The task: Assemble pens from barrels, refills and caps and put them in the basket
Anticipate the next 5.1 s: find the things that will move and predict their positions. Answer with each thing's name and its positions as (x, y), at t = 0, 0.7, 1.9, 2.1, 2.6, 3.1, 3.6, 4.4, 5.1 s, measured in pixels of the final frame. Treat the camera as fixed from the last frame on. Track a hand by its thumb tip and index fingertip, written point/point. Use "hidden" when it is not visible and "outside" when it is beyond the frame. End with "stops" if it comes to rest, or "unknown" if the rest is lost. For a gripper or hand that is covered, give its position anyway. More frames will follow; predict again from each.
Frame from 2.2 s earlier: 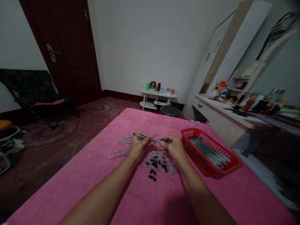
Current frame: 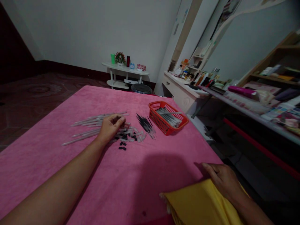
translucent pen barrel: (81, 139) (81, 139) hidden hidden (86, 135) (95, 132) (106, 128) (104, 126) (108, 127)
black ink refill: hidden hidden hidden hidden hidden hidden (144, 125) (130, 121) (133, 122)
left hand: (126, 118)/(125, 121) (121, 116)/(121, 118) (99, 133)/(99, 130) (100, 134)/(102, 130) (93, 128)/(94, 126) (94, 133)/(95, 133) (108, 126)/(112, 122) (106, 127)/(111, 121) (109, 129)/(114, 124)

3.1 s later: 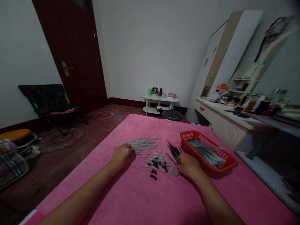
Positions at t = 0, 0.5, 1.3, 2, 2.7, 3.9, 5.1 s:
translucent pen barrel: (134, 153) (142, 151) (140, 149) (143, 150) (147, 154) (136, 147) (144, 152)
black ink refill: hidden (175, 156) (162, 150) (164, 151) (162, 155) hidden hidden
left hand: (133, 154)/(133, 155) (144, 150)/(147, 148) (143, 151)/(147, 147) (144, 154)/(148, 150) (146, 158)/(152, 155) (140, 148)/(142, 144) (146, 154)/(149, 150)
right hand: (180, 166)/(179, 165) (182, 163)/(179, 163) (172, 153)/(167, 153) (174, 153)/(169, 153) (176, 155)/(168, 157) (173, 157)/(170, 156) (170, 170)/(165, 168)

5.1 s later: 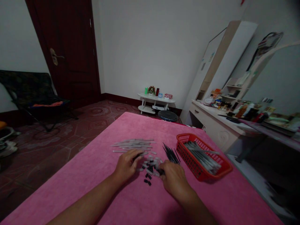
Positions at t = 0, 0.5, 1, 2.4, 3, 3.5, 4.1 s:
translucent pen barrel: (140, 156) (146, 161) (146, 161) (147, 162) stops
left hand: (141, 157)/(144, 153) (145, 163)/(149, 159) (145, 163)/(149, 160) (145, 167)/(151, 163) stops
right hand: (166, 174)/(160, 172) (157, 160)/(157, 157) (156, 163)/(155, 160) (155, 162)/(155, 169) (154, 164)/(154, 167) (155, 163)/(155, 171) (155, 164)/(155, 169)

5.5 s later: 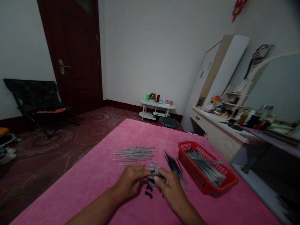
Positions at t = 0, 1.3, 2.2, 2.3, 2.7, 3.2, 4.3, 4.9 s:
translucent pen barrel: (147, 176) (141, 169) (135, 159) stops
left hand: (147, 179)/(153, 175) (142, 168)/(147, 164) (134, 154)/(132, 154) stops
right hand: (154, 177)/(156, 184) (155, 174)/(156, 182) (155, 186)/(153, 183) (154, 186)/(152, 183) (153, 186)/(150, 187) (152, 189)/(150, 185) (156, 184)/(146, 178) (157, 186)/(148, 182)

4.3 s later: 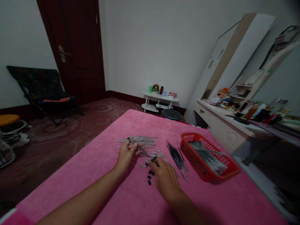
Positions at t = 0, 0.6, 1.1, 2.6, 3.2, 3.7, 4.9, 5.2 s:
translucent pen barrel: (139, 148) (139, 148) (141, 148) (144, 153) (144, 154) (144, 154) (211, 150) (208, 152)
left hand: (138, 143)/(136, 143) (138, 143)/(137, 143) (142, 146)/(138, 144) (145, 148)/(143, 149) (146, 152)/(140, 152) (146, 154)/(141, 152) (144, 147)/(142, 147) (145, 147)/(142, 147)
right hand: (158, 170)/(149, 164) (159, 172)/(150, 168) (161, 155)/(160, 155) (159, 160)/(157, 157) (159, 159)/(159, 161) (160, 160)/(159, 164) (218, 151)/(218, 150) (215, 154)/(214, 152)

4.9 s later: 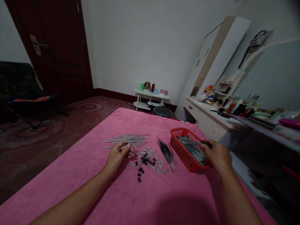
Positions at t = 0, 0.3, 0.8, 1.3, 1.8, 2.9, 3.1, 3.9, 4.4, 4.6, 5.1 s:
translucent pen barrel: hidden hidden hidden hidden hidden hidden hidden (129, 146) (134, 151) (135, 153) (128, 147)
black ink refill: hidden hidden hidden hidden hidden (163, 153) (163, 154) (153, 150) (149, 153) hidden hidden
left hand: (132, 145)/(130, 145) (133, 145)/(131, 146) (132, 145)/(131, 146) (126, 142)/(127, 141) (128, 152)/(130, 150) (128, 152)/(131, 150) (128, 152)/(131, 151) (128, 147)/(129, 147) (131, 151)/(132, 151) (134, 154)/(135, 154) (132, 149)/(132, 149)
right hand: (203, 144)/(202, 143) (200, 147)/(199, 145) (204, 146)/(206, 147) (191, 141)/(191, 141) (164, 161)/(162, 160) (167, 158)/(168, 156) (167, 159)/(168, 158) (166, 152)/(162, 152) (164, 153)/(159, 153) (159, 155)/(155, 155) (161, 160)/(158, 160)

